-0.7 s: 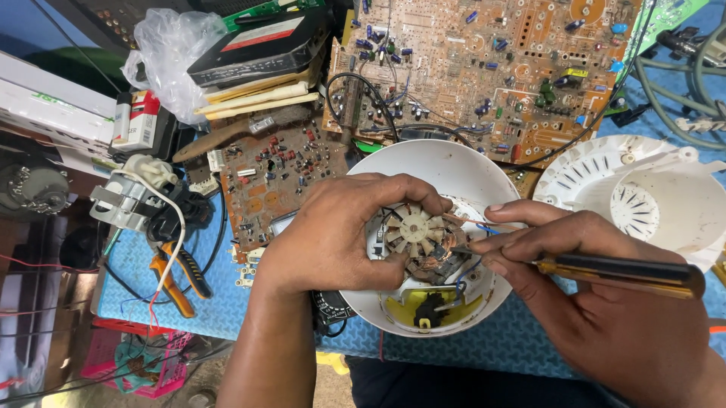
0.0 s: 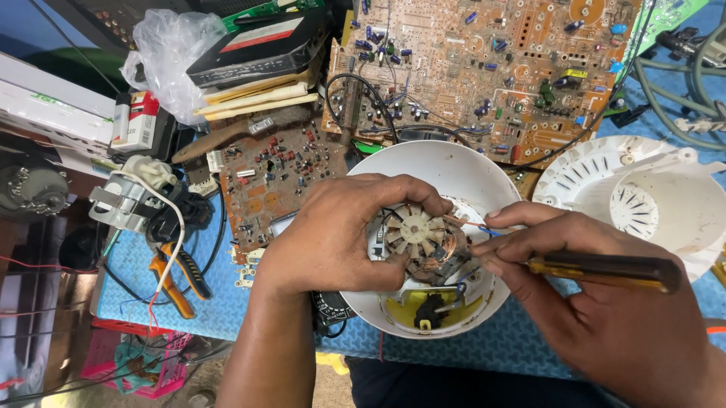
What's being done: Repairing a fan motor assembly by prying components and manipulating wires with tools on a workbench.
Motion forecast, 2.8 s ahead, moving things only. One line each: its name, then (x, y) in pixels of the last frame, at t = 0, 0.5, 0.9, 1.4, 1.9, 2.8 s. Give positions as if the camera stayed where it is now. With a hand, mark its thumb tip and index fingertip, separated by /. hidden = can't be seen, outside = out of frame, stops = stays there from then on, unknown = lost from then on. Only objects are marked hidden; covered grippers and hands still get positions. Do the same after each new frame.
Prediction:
screwdriver with black and amber handle: (590, 267) (599, 272) (601, 275) (591, 282) (642, 305) (651, 348)
fan motor with plastic impeller: (422, 238) (422, 239) (422, 239) (419, 240) (421, 244) (490, 297)
left hand: (394, 267)/(441, 211) (393, 268)/(440, 211) (392, 269)/(439, 212) (394, 271)/(438, 210) (399, 278)/(442, 216) (467, 320)/(518, 266)
right hand: (505, 269)/(491, 243) (509, 268)/(501, 247) (506, 263)/(498, 248) (504, 273)/(500, 260) (548, 280)/(562, 267) (558, 338)/(586, 280)

